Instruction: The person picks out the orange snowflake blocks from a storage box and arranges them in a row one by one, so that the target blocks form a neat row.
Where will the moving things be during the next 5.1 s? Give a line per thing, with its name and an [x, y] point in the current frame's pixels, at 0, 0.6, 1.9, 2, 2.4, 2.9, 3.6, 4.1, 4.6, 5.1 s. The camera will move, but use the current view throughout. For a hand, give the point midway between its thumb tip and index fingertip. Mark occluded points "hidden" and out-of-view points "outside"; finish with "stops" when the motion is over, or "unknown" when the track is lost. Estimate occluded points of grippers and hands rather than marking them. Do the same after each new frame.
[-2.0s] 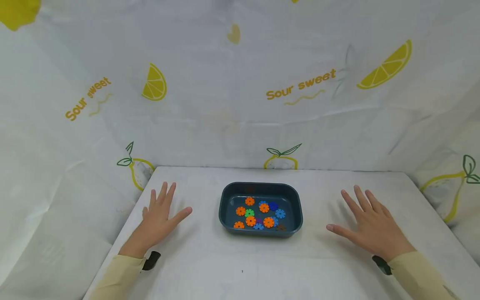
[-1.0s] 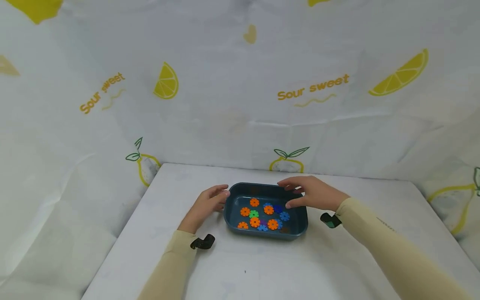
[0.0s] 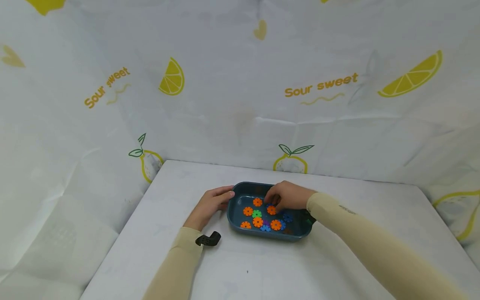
orange snowflake block: [271, 211] [271, 209] [282, 198] [287, 197] [310, 197] [333, 209] [335, 214] stops
right hand: [275, 208] [273, 210] [285, 201] [290, 200] [315, 199] [336, 211] [338, 217] stops

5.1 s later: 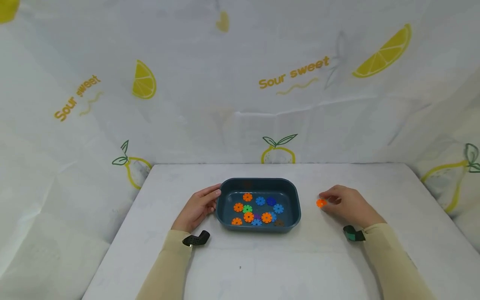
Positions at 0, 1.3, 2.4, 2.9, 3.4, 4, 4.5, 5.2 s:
orange snowflake block: [267, 217] [267, 217] [264, 217] [264, 216] [262, 213] [268, 196] [287, 193] [322, 196]
right hand: [327, 203] [265, 208] [266, 218] [267, 219] [265, 217] [271, 199] [292, 196] [328, 198]

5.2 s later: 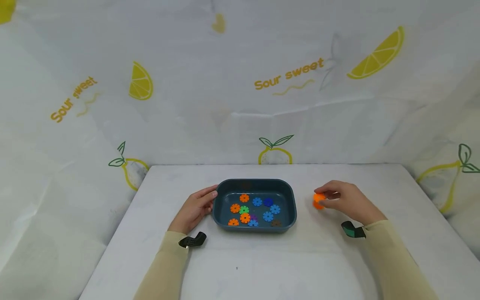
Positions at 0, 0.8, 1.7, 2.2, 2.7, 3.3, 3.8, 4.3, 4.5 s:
orange snowflake block: [319, 197] [330, 202] stops
right hand: [324, 199] [334, 204] [332, 205] [331, 204] [308, 188] [249, 206] [245, 219] stops

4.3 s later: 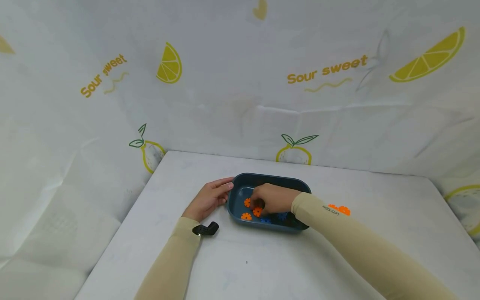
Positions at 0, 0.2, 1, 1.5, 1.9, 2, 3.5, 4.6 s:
orange snowflake block: [257, 212] [257, 212] [256, 211] [269, 196] [291, 190] [300, 190] [360, 210] [359, 209]
right hand: [260, 215] [259, 214] [258, 214] [271, 200] [295, 194] [303, 193] [363, 212] [362, 211]

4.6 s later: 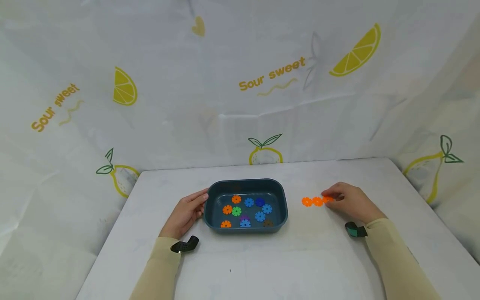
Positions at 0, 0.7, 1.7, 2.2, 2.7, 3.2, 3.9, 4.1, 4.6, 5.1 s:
orange snowflake block: [226, 224] [226, 224] [226, 224] [226, 222] [227, 219] [243, 200] [290, 188] [305, 187] [331, 193] [340, 197]
right hand: [331, 200] [290, 180] [229, 223] [228, 225] [229, 222] [247, 203] [297, 190] [311, 189] [337, 196] [344, 200]

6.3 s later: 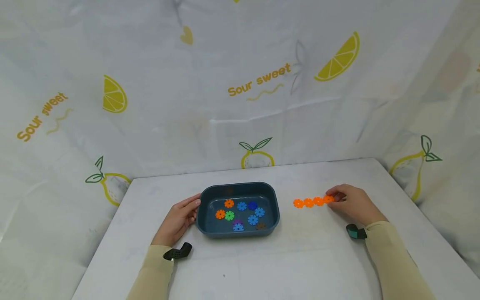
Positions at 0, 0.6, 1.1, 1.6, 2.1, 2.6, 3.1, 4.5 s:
orange snowflake block: [220, 214] [220, 214] [220, 214] [220, 214] [220, 214] [219, 214] [219, 214] [247, 198]
right hand: [334, 201] [333, 199] [284, 185] [241, 196] [224, 209] [222, 216] [223, 216] [251, 201]

